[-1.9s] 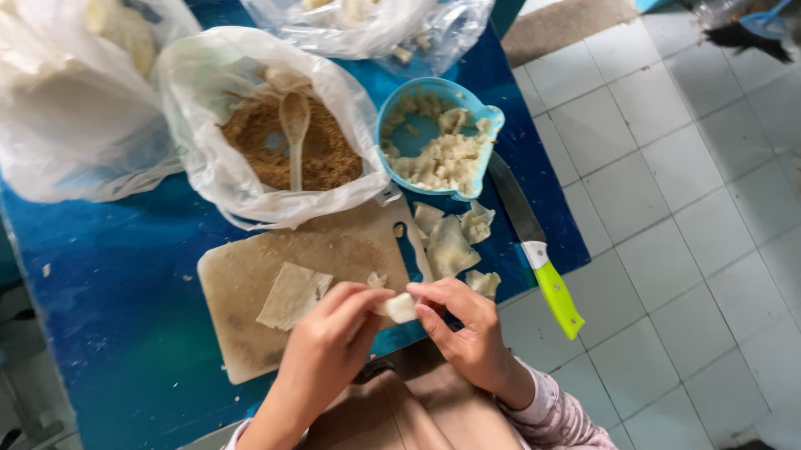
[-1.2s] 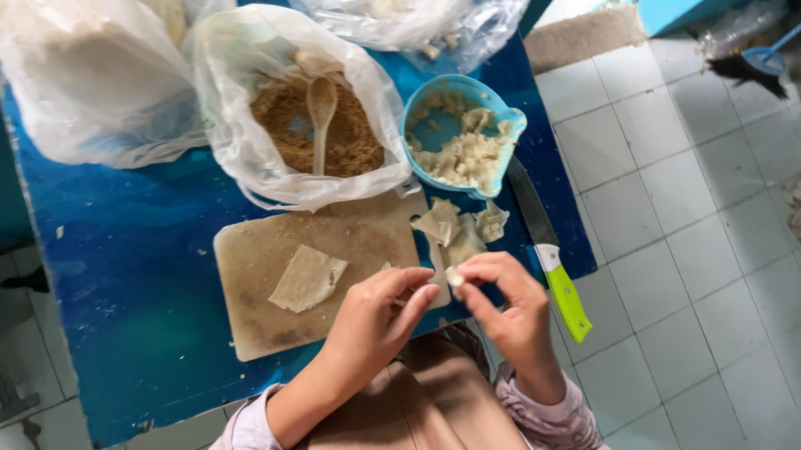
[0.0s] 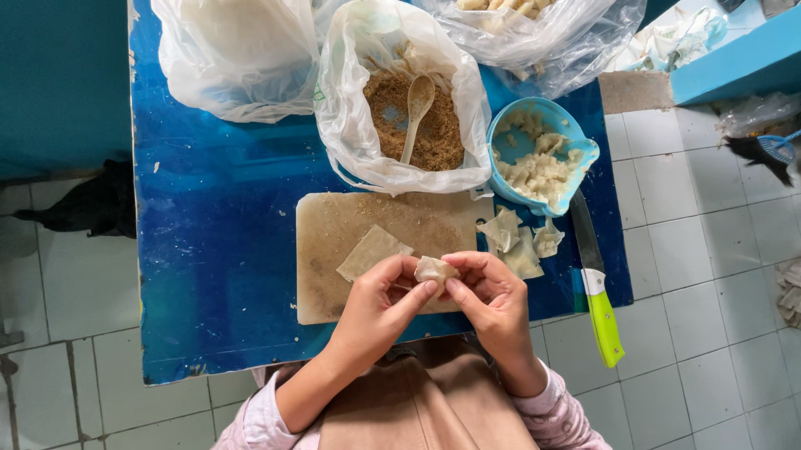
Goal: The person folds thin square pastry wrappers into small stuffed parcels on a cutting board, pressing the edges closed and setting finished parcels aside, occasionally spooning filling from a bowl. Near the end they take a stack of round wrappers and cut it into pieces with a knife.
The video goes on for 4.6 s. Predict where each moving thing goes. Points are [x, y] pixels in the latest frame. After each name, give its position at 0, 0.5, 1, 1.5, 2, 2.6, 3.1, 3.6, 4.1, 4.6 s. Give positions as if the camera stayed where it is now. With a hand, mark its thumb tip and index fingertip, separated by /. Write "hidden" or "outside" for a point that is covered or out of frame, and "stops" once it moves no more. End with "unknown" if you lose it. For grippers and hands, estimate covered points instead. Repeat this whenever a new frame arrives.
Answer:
small crumpled wrapper scrap: [433, 271] [440, 282] [411, 268] [436, 274] [522, 247] [526, 234] stops
large torn wrapper piece: [522, 255] [522, 255] [522, 255] [522, 255] [522, 255] [522, 255] [545, 246] [424, 291] [415, 283] [433, 348]
left hand: [432, 286]/[433, 278] [433, 287]/[431, 278] [401, 267]/[409, 255] [422, 297]/[427, 266] [436, 301]/[442, 273] [386, 274]/[379, 244] [390, 273]/[380, 240] [423, 301]/[415, 293] [402, 291]/[406, 284] [411, 357]/[414, 351]
right hand: [451, 283]/[449, 262] [455, 285]/[451, 275] [433, 304]/[440, 299] [439, 286]/[448, 267] [529, 258]/[536, 250] [542, 253]/[544, 246] [560, 224]/[551, 222] [434, 286]/[425, 273] [425, 284]/[419, 275] [453, 331]/[449, 332]

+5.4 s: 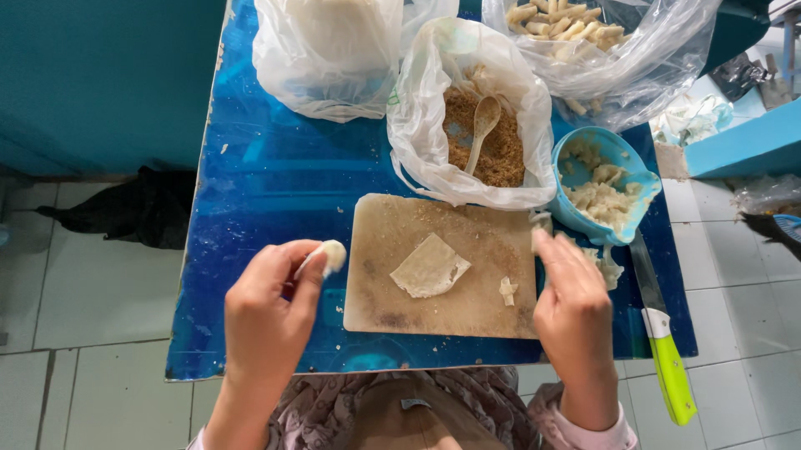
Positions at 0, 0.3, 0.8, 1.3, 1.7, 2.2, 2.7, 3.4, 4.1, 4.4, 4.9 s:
large torn wrapper piece: [328, 256] [395, 288] [415, 278] [408, 275] [419, 281] [457, 277] [445, 268] [440, 273] [563, 263] stops
small flat wrapper piece: [541, 225] [542, 244] [534, 244] [534, 244] [534, 244] [534, 244] [534, 244] [534, 244] [534, 244] [534, 244] [508, 257]
tiny wrapper fragment: [507, 290] [507, 290] [478, 278] [451, 266] hidden hidden hidden hidden [509, 294] stops
left hand: [322, 254]/[320, 246] [383, 284]/[380, 278] [400, 279]/[393, 273] [398, 278]/[393, 269] [410, 279]/[404, 272] [433, 282]/[445, 269] [422, 322]/[428, 285] [416, 311]/[417, 284] [408, 315]/[407, 289] [398, 318]/[405, 288] [476, 312]/[480, 269]
right hand: [554, 276]/[538, 239] [536, 264]/[541, 247] [474, 267]/[476, 260] [452, 272]/[459, 266] [485, 284]/[488, 260] [471, 275]/[468, 264] [482, 285]/[474, 267] [463, 281]/[467, 272] [584, 269]/[584, 254] [566, 296]/[568, 286] [521, 265]/[510, 271]

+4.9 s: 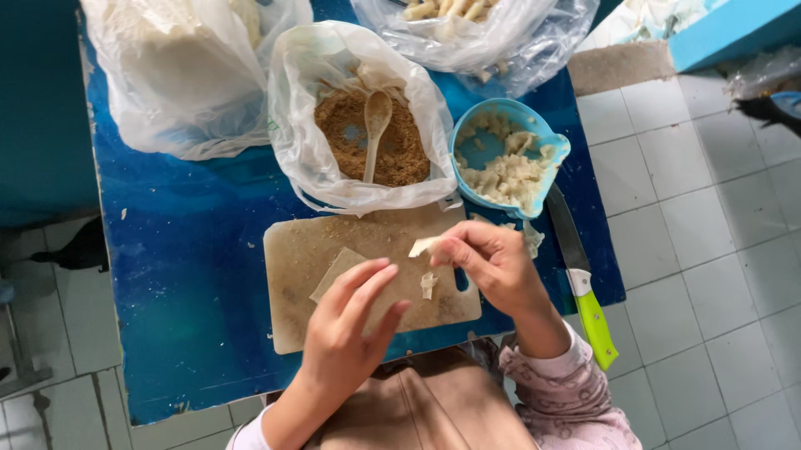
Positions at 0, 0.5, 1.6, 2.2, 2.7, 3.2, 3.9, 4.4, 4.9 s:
small flat wrapper piece: [424, 246] [375, 297] [364, 282] [361, 282] [368, 276] stops
left hand: [401, 305]/[390, 270] [383, 304]/[391, 287] [338, 307]/[337, 286] [333, 302]/[327, 281] [345, 311]/[348, 285] [348, 301]/[345, 286] [351, 284]/[336, 285] [345, 284]/[333, 260] [342, 286]/[332, 266]
right hand: [445, 246]/[439, 252] [401, 304]/[394, 303] [498, 222]/[497, 199] [484, 225]/[468, 211] [423, 255]/[380, 232] [423, 255]/[380, 234] [399, 161]/[409, 164] [415, 149]/[420, 148] [432, 122]/[421, 118]

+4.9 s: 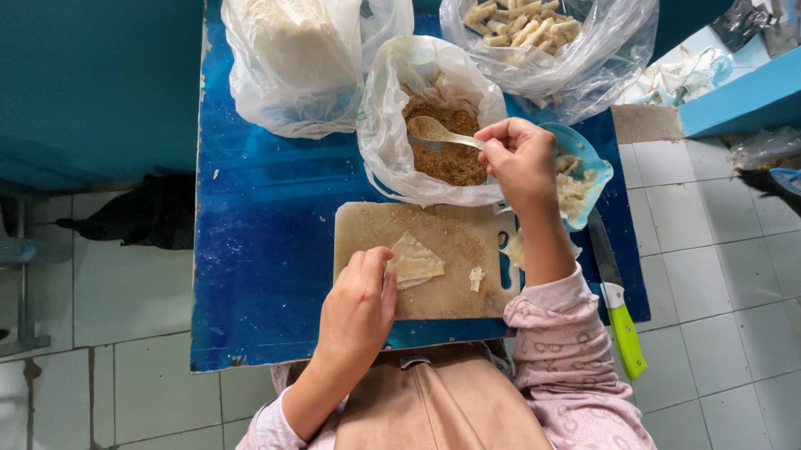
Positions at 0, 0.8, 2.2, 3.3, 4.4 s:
translucent plastic spoon: [441, 132] [437, 261] [464, 192] [447, 143] [447, 143]
left hand: [392, 275]/[386, 255] [392, 275]/[385, 252] [406, 274]/[401, 261] [408, 277]/[400, 260] [404, 274]/[395, 270]
right hand: [487, 142]/[477, 137] [498, 277]/[486, 269] [521, 214]/[511, 203] [423, 268]/[425, 255] [419, 277]/[424, 270]

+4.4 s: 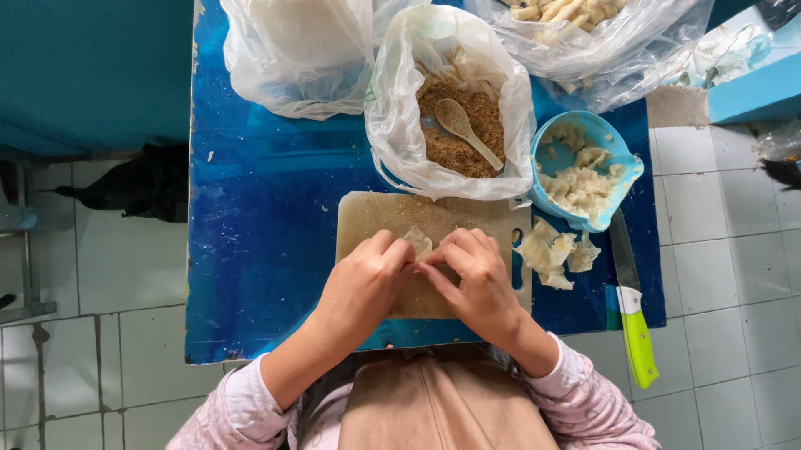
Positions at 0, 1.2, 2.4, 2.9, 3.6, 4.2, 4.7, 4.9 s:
square pastry wrapper: [417, 247] [413, 246] [409, 249] [415, 238] [418, 238] [407, 221] hidden hidden
white plastic bag of round wrappers: [307, 55] [307, 55] [307, 55] [307, 55] [307, 55] [307, 55] [307, 55] outside
left hand: [410, 267]/[401, 263] [406, 258]/[396, 256] [400, 265]/[404, 236] [397, 270]/[402, 239] [395, 261]/[404, 234] [335, 222]/[338, 170] [323, 100]/[303, 49] [338, 65]/[338, 48]
right hand: [426, 270]/[431, 263] [430, 274]/[419, 247] [421, 260]/[421, 247] [424, 263]/[418, 242] [427, 249]/[424, 232] [419, 228]/[416, 216] outside outside

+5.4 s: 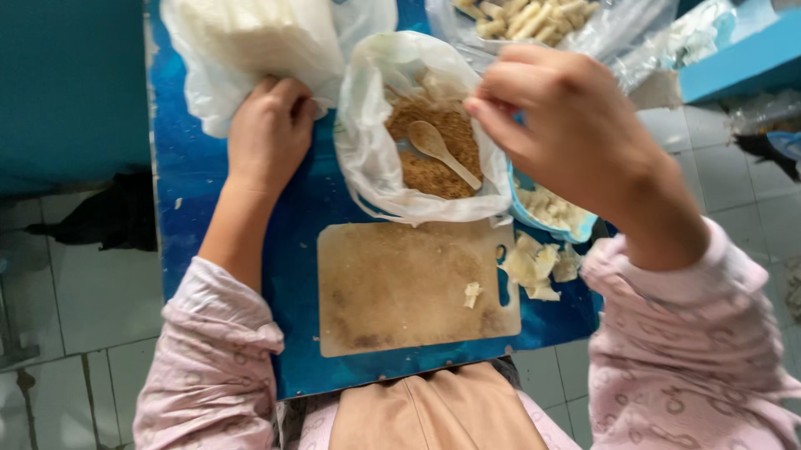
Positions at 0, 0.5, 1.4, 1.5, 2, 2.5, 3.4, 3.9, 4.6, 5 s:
white plastic bag of round wrappers: [265, 53] [264, 21] [257, 1] [256, 1] outside outside [239, 40] stops
thin stack of round wrappers: hidden hidden [247, 19] [246, 22] outside outside [373, 303] [370, 272] stops
left hand: [312, 100]/[307, 97] [235, 55]/[238, 47] outside outside outside outside [349, 300]/[361, 270] [308, 319]/[340, 283] [310, 311]/[319, 300] [374, 334]/[375, 324]
right hand: [474, 106]/[490, 106] [517, 334]/[517, 330] [241, 39]/outside [230, 18]/outside outside outside [410, 284]/[397, 266] [418, 313]/[400, 301] [470, 301]/[469, 286] [376, 232]/[375, 224]

